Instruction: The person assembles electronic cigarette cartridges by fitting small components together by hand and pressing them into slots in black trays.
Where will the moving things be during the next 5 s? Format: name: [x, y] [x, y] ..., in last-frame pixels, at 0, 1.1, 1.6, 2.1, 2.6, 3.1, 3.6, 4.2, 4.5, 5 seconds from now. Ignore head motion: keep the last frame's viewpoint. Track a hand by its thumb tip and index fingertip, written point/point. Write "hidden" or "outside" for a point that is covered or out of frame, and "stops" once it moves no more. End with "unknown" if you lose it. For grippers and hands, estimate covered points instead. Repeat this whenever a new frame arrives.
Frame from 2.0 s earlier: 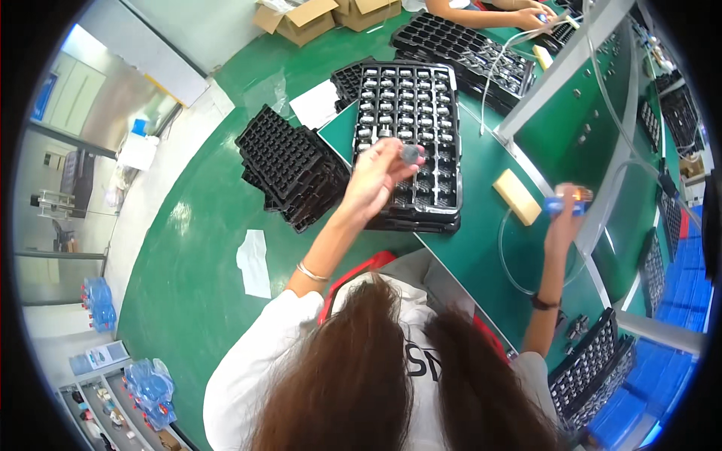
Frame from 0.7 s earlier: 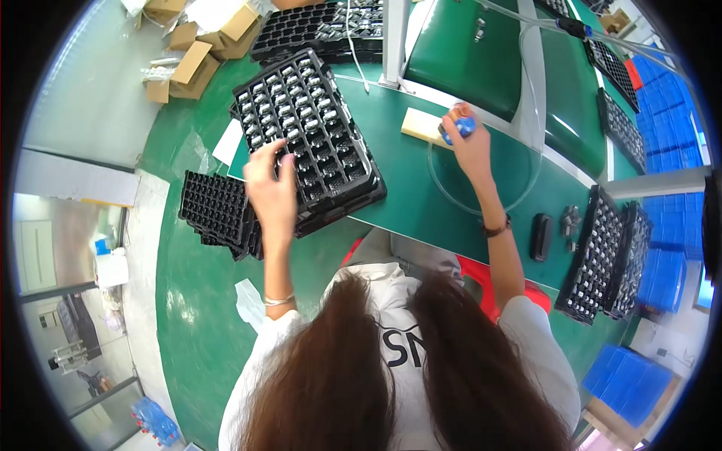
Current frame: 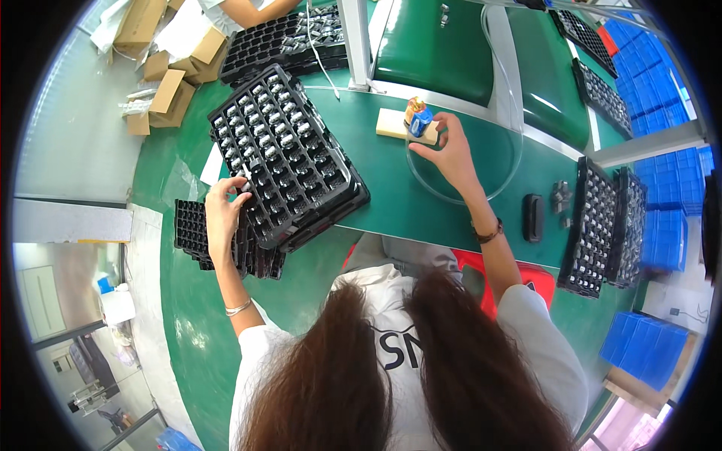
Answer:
blue and orange handheld tool: [419, 117] [446, 51] [431, 152] [439, 124] [422, 116] [417, 118] [424, 84] [448, 55] [434, 129] [423, 142]
small grey cartridge: [245, 186] [349, 133] [391, 158] hidden hidden hidden hidden [425, 32] stops
small grey cartridge: hidden hidden hidden hidden hidden [299, 124] [378, 145] [392, 126] [403, 135] [397, 150]
left hand: [249, 195]/[243, 179] [365, 148]/[358, 129] [402, 169]/[393, 146] [301, 163]/[288, 147] [298, 139]/[292, 128] [301, 128]/[298, 124] [363, 141]/[376, 135] [389, 132]/[393, 122] [407, 145]/[404, 131] [388, 161]/[382, 141]
right hand: [413, 147]/[437, 118] [436, 45]/[440, 46] [420, 150]/[411, 141] [424, 120]/[429, 118] [411, 128]/[429, 104] [441, 150]/[454, 128] [409, 87]/[422, 79] [436, 47]/[444, 46] [428, 113]/[419, 117] [410, 134]/[405, 132]

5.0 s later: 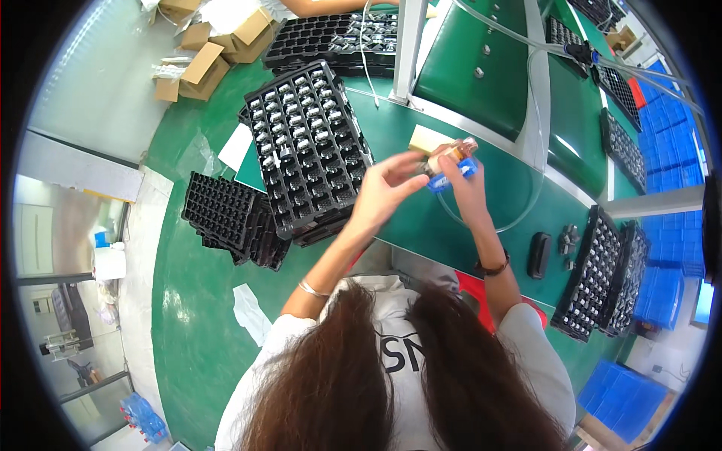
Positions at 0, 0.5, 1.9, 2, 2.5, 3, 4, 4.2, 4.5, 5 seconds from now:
blue and orange handheld tool: [453, 165] [453, 137] [470, 137] [470, 148] [459, 166] [462, 142] [451, 135] [452, 143] [452, 142] [493, 74]
small grey cartridge: [429, 168] hidden [489, 62] stops
small grey cartridge: hidden [320, 128] [431, 152] [440, 160] [431, 171] hidden hidden hidden hidden hidden
small grey cartridge: hidden hidden hidden hidden hidden hidden [396, 157] [413, 165] [415, 171] [425, 179]
left hand: [418, 176]/[415, 156] [320, 131]/[317, 128] [434, 150]/[436, 141] [440, 158]/[441, 148] [433, 177]/[432, 163] [330, 146]/[324, 132] [383, 148]/[397, 148] [402, 157]/[415, 157] [406, 165]/[417, 162] [417, 173]/[426, 165]
right hand: [443, 155]/[438, 152] [436, 146]/[459, 132] [470, 120]/[459, 118] [465, 138]/[454, 135] [450, 160]/[441, 156] [450, 139]/[455, 138] [431, 143]/[451, 128] [434, 147]/[450, 136] [436, 145]/[456, 133] [478, 73]/[489, 75]

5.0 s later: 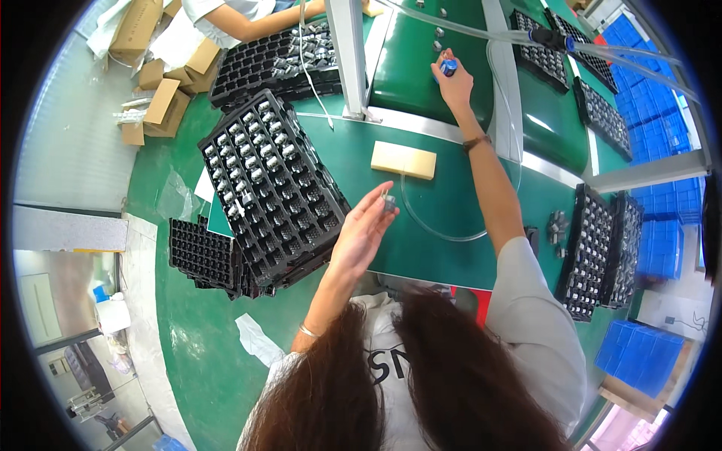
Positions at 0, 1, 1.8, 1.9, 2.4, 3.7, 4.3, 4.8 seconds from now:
blue and orange handheld tool: [448, 65] [432, 199] [414, 150] [413, 152] stops
black tray full of cartridges: [539, 52] [539, 52] [539, 52] [539, 52] [539, 52] [537, 77] [535, 110] [539, 115]
left hand: [379, 200]/[389, 187] [400, 206]/[400, 189] [363, 214]/[366, 194] [362, 213]/[365, 193] [404, 218]/[401, 247] [536, 79]/[513, 68] [523, 87]/[501, 69] [535, 87]/[525, 90]
right hand: [433, 67]/[445, 66] [428, 192]/[415, 183] [397, 161]/[421, 142] [399, 170]/[428, 144] [500, 397]/[531, 377] [560, 94]/[562, 102] [568, 118]/[570, 128] [570, 118]/[563, 119]

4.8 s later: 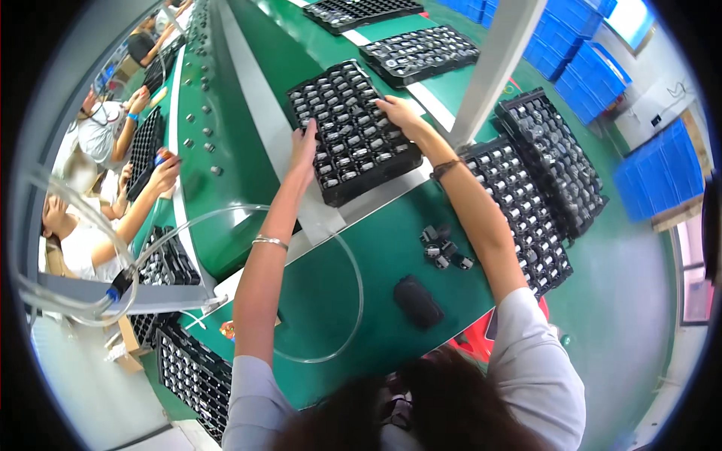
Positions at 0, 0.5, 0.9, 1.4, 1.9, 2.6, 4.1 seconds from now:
blue and orange handheld tool: [228, 330] [228, 330] [228, 330] [228, 330] [228, 330] [237, 223] [268, 236]
black tray full of cartridges: [352, 130] [393, 143] [414, 331] [214, 401] [206, 390] stops
left hand: [314, 120]/[316, 126] [335, 142]/[323, 149] [348, 393]/[326, 352] [192, 448]/[190, 422] [198, 422]/[196, 411] [247, 349]/[228, 338] [240, 409]/[237, 407]
right hand: [375, 101]/[373, 107] [439, 118]/[437, 108] [487, 317]/[494, 282] [208, 382]/[205, 366] [213, 371]/[201, 345] [220, 234]/[229, 218] [248, 236]/[256, 229]

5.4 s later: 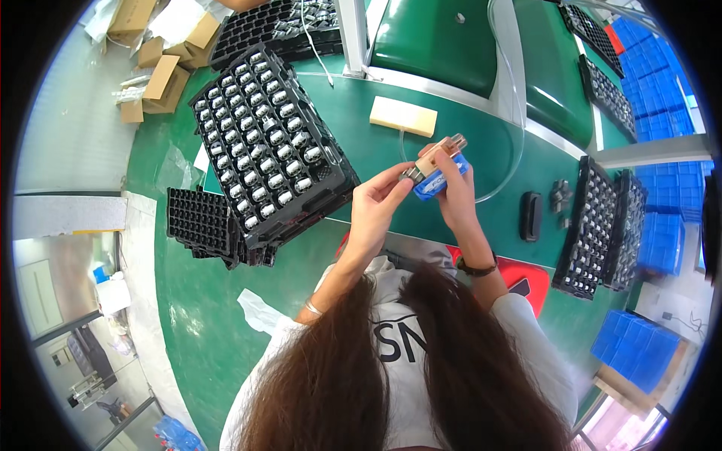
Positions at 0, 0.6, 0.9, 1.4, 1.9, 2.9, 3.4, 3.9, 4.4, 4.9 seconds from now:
blue and orange handheld tool: [441, 168] [444, 175] [426, 169] [420, 103] [415, 106] [451, 27] [438, 141] [434, 171] [413, 155] [418, 104]
small grey cartridge: [413, 174] [419, 183] [396, 183] hidden hidden hidden [441, 20] stops
small grey cartridge: hidden hidden hidden [307, 184] [297, 183] [397, 177] [398, 156] [401, 178] [385, 167] hidden
left hand: [410, 182]/[412, 167] [415, 190]/[413, 168] [401, 191]/[394, 167] [305, 190]/[303, 183] [284, 177]/[292, 173] [386, 171]/[398, 162] [398, 166]/[397, 147] [403, 189]/[398, 167] [389, 196]/[370, 162] [283, 205]/[282, 199]
right hand: [439, 153]/[425, 156] [439, 163]/[426, 163] [421, 156]/[411, 158] [403, 104]/[416, 100] [426, 147]/[445, 116] [439, 25]/[451, 21] [433, 126]/[423, 121] [426, 164]/[417, 154] [400, 153]/[397, 146] [408, 114]/[429, 101]

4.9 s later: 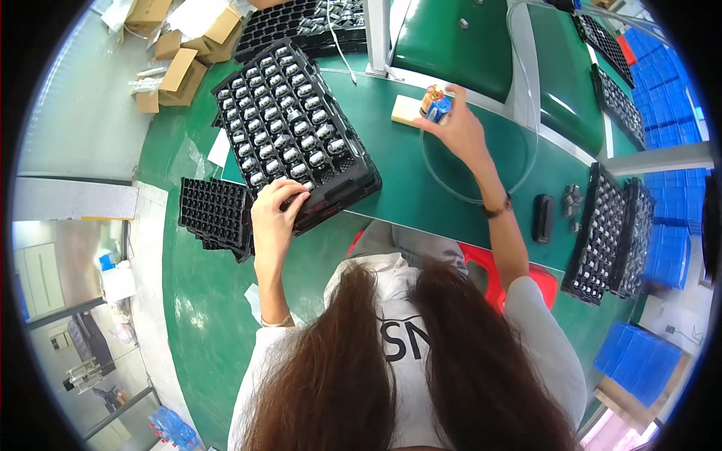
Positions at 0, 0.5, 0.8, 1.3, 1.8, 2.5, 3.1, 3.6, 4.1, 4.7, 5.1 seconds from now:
blue and orange handheld tool: [435, 105] [433, 106] [433, 106] [433, 106] [433, 106] [466, 31] [466, 93] [447, 159] [444, 108] [430, 107] [437, 106]
small grey cartridge: [307, 187] [300, 192] [225, 231] hidden hidden [403, 158] [417, 134] [417, 171] hidden hidden hidden
left hand: [302, 196]/[301, 190] [282, 179]/[288, 179] [312, 390]/[333, 256] [146, 358]/[110, 249] [132, 339]/[69, 245] [398, 158]/[402, 145] [413, 139]/[414, 126] [423, 179]/[418, 162] [329, 187]/[318, 167] [285, 206]/[281, 197] [261, 194]/[265, 191]
right hand: [425, 114]/[446, 102] [525, 431]/outside [527, 426]/outside unknown

